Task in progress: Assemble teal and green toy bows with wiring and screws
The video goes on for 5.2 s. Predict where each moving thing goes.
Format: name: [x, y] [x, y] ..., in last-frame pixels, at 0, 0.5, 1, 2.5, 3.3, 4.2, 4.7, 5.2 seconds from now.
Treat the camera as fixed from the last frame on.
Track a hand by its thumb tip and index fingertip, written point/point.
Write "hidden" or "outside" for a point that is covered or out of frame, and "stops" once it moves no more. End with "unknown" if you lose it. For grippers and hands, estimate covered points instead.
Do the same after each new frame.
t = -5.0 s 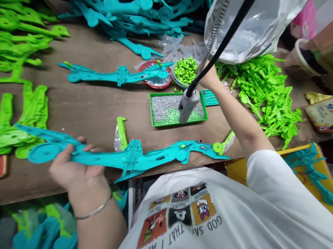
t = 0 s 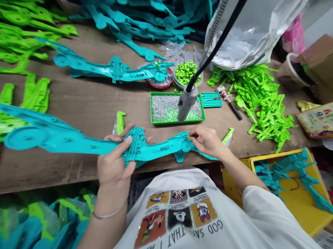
teal bow half shell: [134, 147] [142, 142] [162, 143] [172, 148] [174, 147] [23, 124] hidden hidden
small green peg: [189, 137] [198, 139] [206, 142] hidden hidden [142, 121] hidden hidden
left hand: [136, 138]/[120, 141] [141, 133]/[130, 137] [151, 128]/[153, 129] [160, 139]/[161, 132] [162, 139]/[163, 134] outside/[16, 110] unknown
right hand: [192, 138]/[190, 138] [194, 138]/[191, 138] [185, 74]/[181, 74] [129, 121]/[120, 119] [122, 121]/[122, 123] [216, 157]/[213, 142] [183, 31]/[184, 30] [168, 2]/outside

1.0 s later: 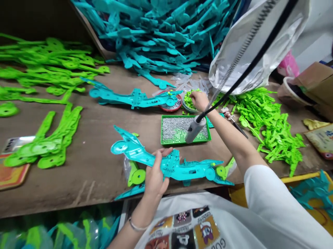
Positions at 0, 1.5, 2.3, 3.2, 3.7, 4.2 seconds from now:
teal bow half shell: [171, 165] [179, 169] [182, 168] [67, 152] hidden hidden
small green peg: [213, 164] hidden hidden [154, 143] hidden hidden
left hand: [162, 150]/[163, 150] [170, 161]/[170, 153] [172, 162]/[172, 155] [50, 141]/[60, 138] unknown
right hand: [193, 99]/[189, 99] [144, 145]/[137, 143] [138, 144]/[138, 146] [229, 193]/[227, 184] [192, 70]/[193, 69] [180, 49]/[179, 45]

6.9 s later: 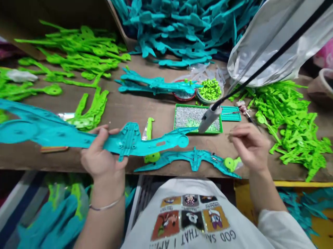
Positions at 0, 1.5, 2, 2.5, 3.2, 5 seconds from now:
teal bow half shell: hidden [152, 149] [176, 149] [187, 159] [185, 170] [126, 115]
small green peg: [231, 138] [203, 153] [221, 157] [225, 170] hidden [173, 111]
small green peg: hidden hidden hidden hidden [152, 132] [65, 88]
right hand: [231, 135]/[229, 132] [210, 145]/[210, 141] [205, 91]/[202, 91] [222, 116]/[219, 116] [158, 133]/[153, 133] [234, 154]/[228, 149]

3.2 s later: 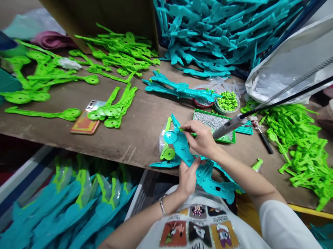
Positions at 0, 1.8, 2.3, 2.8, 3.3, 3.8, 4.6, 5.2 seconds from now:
teal bow half shell: [202, 172] [152, 111] [168, 111] [182, 111] stops
small green peg: [181, 129] [117, 80] hidden hidden hidden hidden hidden hidden
thin wiring with small circuit board: hidden hidden hidden [217, 160] [222, 157] [226, 157] [213, 162] [207, 159]
left hand: [200, 157]/[199, 155] [142, 101]/[146, 104] unknown
right hand: [186, 131]/[181, 130] [251, 164]/[243, 159] [252, 162]/[246, 157] [237, 183]/[237, 162] [230, 162]/[227, 155] [235, 160]/[235, 156] [236, 168]/[235, 165] [238, 167]/[234, 164]

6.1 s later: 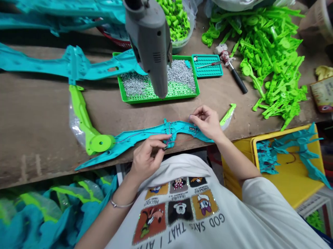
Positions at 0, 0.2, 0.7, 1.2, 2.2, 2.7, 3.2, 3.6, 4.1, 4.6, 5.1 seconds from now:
thin wiring with small circuit board: [169, 136] [173, 140] [177, 136] [178, 135] [177, 130] [178, 130] [177, 128] [173, 130] stops
left hand: [164, 148]/[165, 146] [165, 148]/[171, 142] [178, 124]/[181, 110] [177, 125]/[188, 116] [174, 124]/[176, 122] [178, 135]/[174, 133] [177, 131]/[174, 119] [173, 125]/[166, 115] [173, 129]/[168, 115] [169, 132]/[177, 113] [168, 137]/[172, 122]
right hand: [188, 117]/[192, 116] [184, 119]/[183, 121] [186, 122]/[183, 120] [185, 120]/[180, 122] [188, 129]/[184, 127] [183, 124]/[180, 122] [183, 136]/[181, 135] [175, 141]/[174, 138] [180, 136]/[178, 130] [180, 134]/[180, 131] [180, 130]/[185, 123]

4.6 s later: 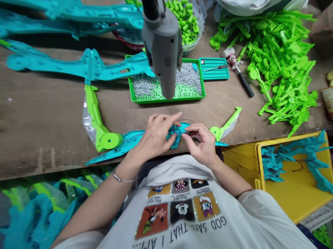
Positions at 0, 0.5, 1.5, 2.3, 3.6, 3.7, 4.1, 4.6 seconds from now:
left hand: [173, 132]/[183, 115] [173, 138]/[177, 123] [176, 121]/[172, 111] [180, 116]/[178, 112] [173, 136]/[179, 130] [175, 135]/[181, 132] [181, 133]/[181, 130] [181, 130]/[184, 124]
right hand: [184, 136]/[185, 132] [185, 132]/[190, 124] [183, 137]/[181, 137] [173, 137]/[170, 130] [185, 128]/[179, 128] [186, 126]/[181, 126] [186, 124]/[183, 124] [185, 123]/[183, 122]

